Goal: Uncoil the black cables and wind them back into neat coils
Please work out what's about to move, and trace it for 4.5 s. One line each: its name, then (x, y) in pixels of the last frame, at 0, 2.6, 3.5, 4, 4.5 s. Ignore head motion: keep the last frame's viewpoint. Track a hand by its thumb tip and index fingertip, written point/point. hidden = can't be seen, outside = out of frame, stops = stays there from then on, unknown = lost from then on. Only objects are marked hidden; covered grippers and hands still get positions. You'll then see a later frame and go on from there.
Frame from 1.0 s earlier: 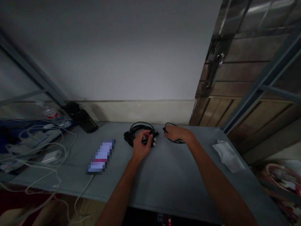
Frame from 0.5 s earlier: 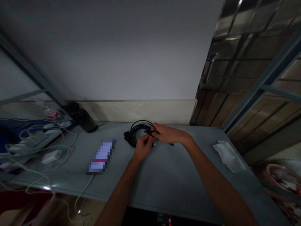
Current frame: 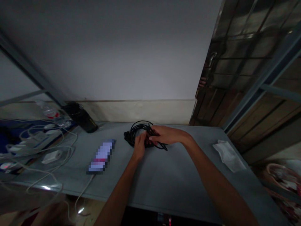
black cable: (150, 134) (187, 110) (143, 131) (144, 130) (142, 135)
left hand: (145, 130)/(149, 140) (133, 129)/(135, 127) (139, 129)/(139, 127) (137, 129)/(131, 125) (135, 134)/(131, 128)

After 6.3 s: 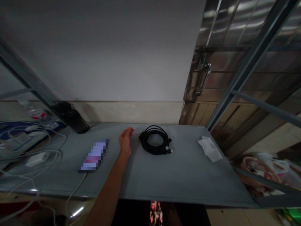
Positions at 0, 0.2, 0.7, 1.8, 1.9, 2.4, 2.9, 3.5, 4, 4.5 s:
black cable: (155, 136) (155, 136) (155, 136) (155, 136) (155, 136) (172, 135) (188, 122) (182, 95) (143, 133) (152, 129)
left hand: (131, 128)/(132, 129) (130, 128)/(131, 129) (139, 129)/(139, 129) (137, 127)/(142, 128) (137, 127)/(141, 128) (138, 127)/(142, 128) (138, 127)/(142, 129) (147, 132)/(153, 131) (151, 139)/(154, 139) (152, 142)/(151, 140)
right hand: (154, 211)/(154, 202) (157, 204)/(156, 195) (159, 202)/(159, 192) (168, 181)/(166, 169) (160, 167)/(162, 151) (177, 149)/(178, 145) (198, 115)/(199, 124) (212, 72)/(205, 90) (147, 139)/(148, 139) (146, 142)/(149, 140)

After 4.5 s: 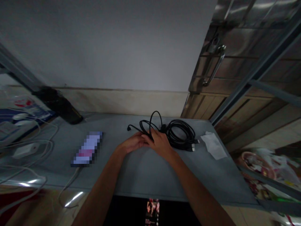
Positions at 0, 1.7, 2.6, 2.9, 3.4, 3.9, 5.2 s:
black cable: (150, 126) (179, 138) (141, 126) (142, 129) (141, 131) (136, 128) (138, 126)
left hand: (150, 137)/(148, 135) (119, 123)/(119, 119) (134, 119)/(136, 120) (134, 119)/(136, 120) (134, 129)/(129, 121) (128, 128)/(126, 122) (125, 122)/(126, 121)
right hand: (143, 136)/(146, 134) outside/(265, 139) (133, 143)/(133, 138) (132, 145)/(135, 138) (137, 143)/(138, 141) (146, 133)/(143, 132) (161, 132)/(164, 125)

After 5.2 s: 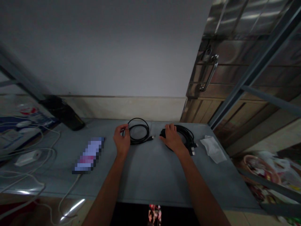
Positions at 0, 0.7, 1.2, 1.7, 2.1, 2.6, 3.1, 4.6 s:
black cable: (181, 137) (181, 137) (179, 135) (182, 132) (184, 127) (182, 106) (144, 109) (163, 108)
left hand: (127, 128)/(127, 126) (128, 129)/(130, 128) (132, 130)/(134, 130) (133, 130)/(136, 131) (134, 130)/(136, 131) (134, 131)/(136, 131) (143, 132)/(143, 128) (126, 124)/(131, 126)
right hand: (161, 137)/(164, 129) (168, 132)/(166, 127) (167, 134)/(172, 134) (172, 127)/(175, 128) (176, 122)/(178, 123) (196, 104)/(189, 102) (151, 89)/(150, 97) (239, 66)/(219, 78)

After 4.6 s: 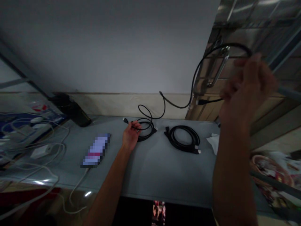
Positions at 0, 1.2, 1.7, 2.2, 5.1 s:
black cable: (169, 104) (173, 120) (145, 125) (144, 124) (139, 129)
black cable: (183, 137) (183, 137) (183, 137) (183, 137) (183, 105)
left hand: (131, 121)/(135, 122) (128, 122)/(131, 122) (130, 120)/(134, 122) (135, 122)/(133, 122) (156, 135)/(151, 124)
right hand: (261, 54)/(235, 69) (267, 48)/(249, 68) (143, 113)/(145, 114) (141, 136)/(135, 130) (203, 61)/(192, 60)

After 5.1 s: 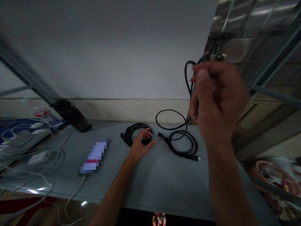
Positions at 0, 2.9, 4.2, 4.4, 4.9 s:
black cable: (181, 113) (179, 105) (140, 133) stops
left hand: (156, 141)/(150, 129) (117, 128)/(121, 129) (134, 135)/(126, 129) (132, 135)/(126, 130) (130, 133)/(127, 129)
right hand: (198, 73)/(188, 72) outside (139, 145)/(137, 143) (145, 142)/(145, 137) (165, 144)/(169, 141)

